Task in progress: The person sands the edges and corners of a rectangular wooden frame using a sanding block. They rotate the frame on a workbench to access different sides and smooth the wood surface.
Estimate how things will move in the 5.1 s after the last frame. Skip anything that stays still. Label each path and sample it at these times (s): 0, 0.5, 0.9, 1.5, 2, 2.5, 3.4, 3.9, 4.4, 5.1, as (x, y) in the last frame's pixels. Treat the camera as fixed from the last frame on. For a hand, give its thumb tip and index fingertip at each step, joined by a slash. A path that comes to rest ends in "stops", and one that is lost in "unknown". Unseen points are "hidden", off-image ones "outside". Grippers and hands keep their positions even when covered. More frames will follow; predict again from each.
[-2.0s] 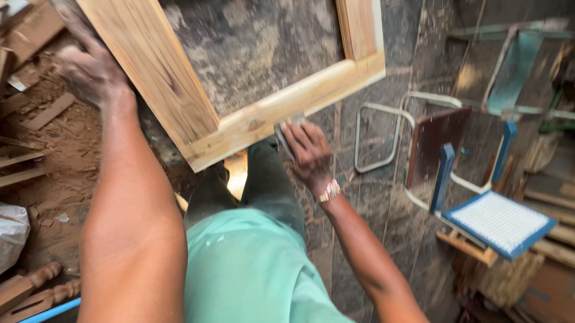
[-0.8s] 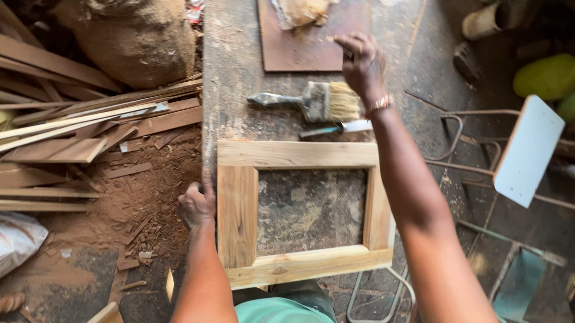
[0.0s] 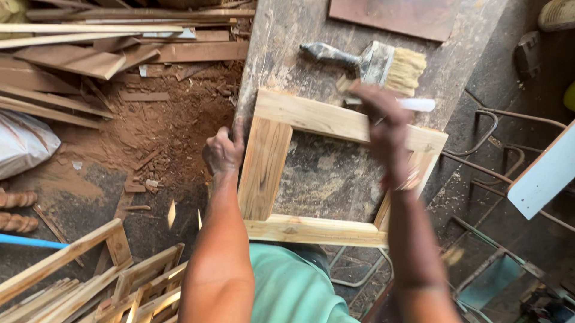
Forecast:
flat metal putty scraper: (354, 92) (279, 138) (303, 136) (273, 125) (341, 168) (428, 183) (443, 158) (434, 194) (433, 261) (378, 276)
left hand: (239, 121)/(231, 138) (240, 123)/(234, 139) (248, 123)/(241, 142) (248, 122)/(244, 145) (245, 121)/(241, 141) (233, 120)/(227, 143) (226, 125)/(219, 138) (230, 122)/(219, 136) (230, 111)/(221, 129) (292, 261)/(288, 255)
right hand: (364, 96)/(355, 89) (295, 145)/(281, 133) (311, 153)/(299, 134) (280, 137)/(269, 122) (336, 172)/(337, 153) (430, 186)/(425, 172) (448, 158)/(434, 156) (440, 195)/(428, 186) (430, 263)/(428, 248) (382, 280)/(387, 266)

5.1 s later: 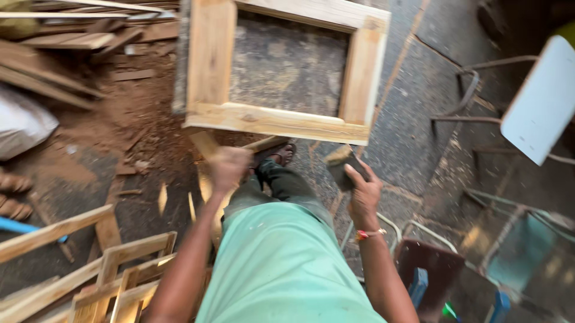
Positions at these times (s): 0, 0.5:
flat metal putty scraper: (346, 168) (289, 155)
left hand: (249, 150)/(246, 150) (285, 166)/(284, 168)
right hand: (349, 168)/(354, 157) (319, 154)/(317, 134)

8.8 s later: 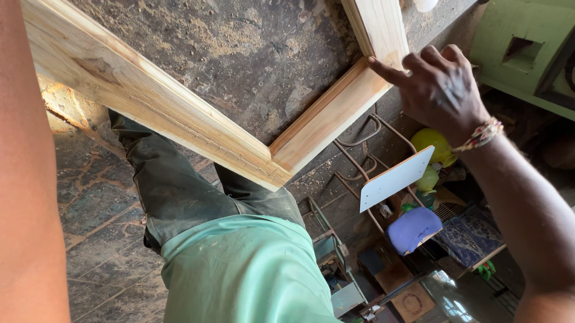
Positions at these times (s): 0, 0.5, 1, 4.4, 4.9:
right hand: (405, 71)/(373, 61) (413, 61)/(388, 44) outside (378, 90)/(360, 62) (344, 91)/(370, 68)

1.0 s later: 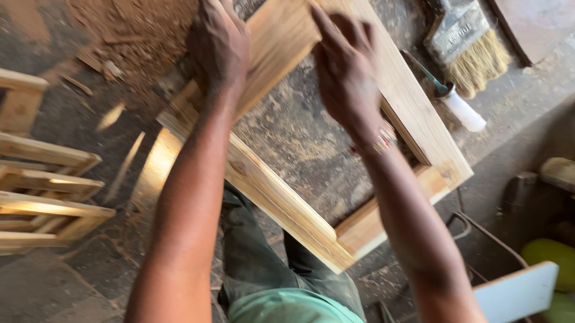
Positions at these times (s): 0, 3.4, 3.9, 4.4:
right hand: (320, 46)/(316, 8) (440, 194)/(419, 170) (407, 191)/(431, 174) (373, 156)/(386, 132)

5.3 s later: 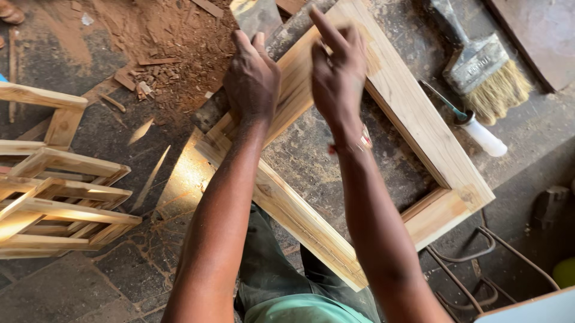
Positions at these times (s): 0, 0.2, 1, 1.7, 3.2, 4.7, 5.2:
left hand: (255, 37)/(255, 45) (252, 38)/(249, 46) (252, 40)/(245, 47) (252, 39)/(244, 46) (250, 39)/(244, 49) (255, 42)/(242, 39) unknown
right hand: (319, 42)/(315, 15) (352, 88)/(351, 63) (332, 95)/(346, 59) (332, 108)/(341, 80) (311, 82)/(347, 57) (294, 186)/(292, 155) (265, 212)/(267, 177)

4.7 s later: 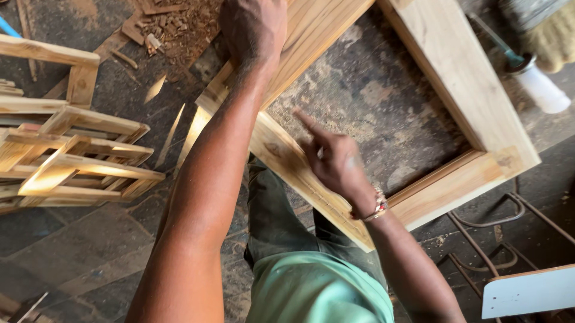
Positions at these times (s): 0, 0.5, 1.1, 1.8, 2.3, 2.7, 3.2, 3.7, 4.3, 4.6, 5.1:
flat metal putty scraper: hidden hidden hidden (307, 255) (315, 275) (325, 282) (353, 284) (358, 281) (368, 265) (363, 142) (326, 106)
right hand: (303, 141)/(302, 106) (271, 168)/(273, 130) (315, 244)/(323, 226) (303, 270)/(350, 257) (313, 287)/(352, 286) (323, 294)/(356, 294) (353, 296)/(387, 296) (359, 292)/(390, 292) (370, 278)/(408, 268) (413, 153)/(467, 137) (416, 102)/(438, 83)

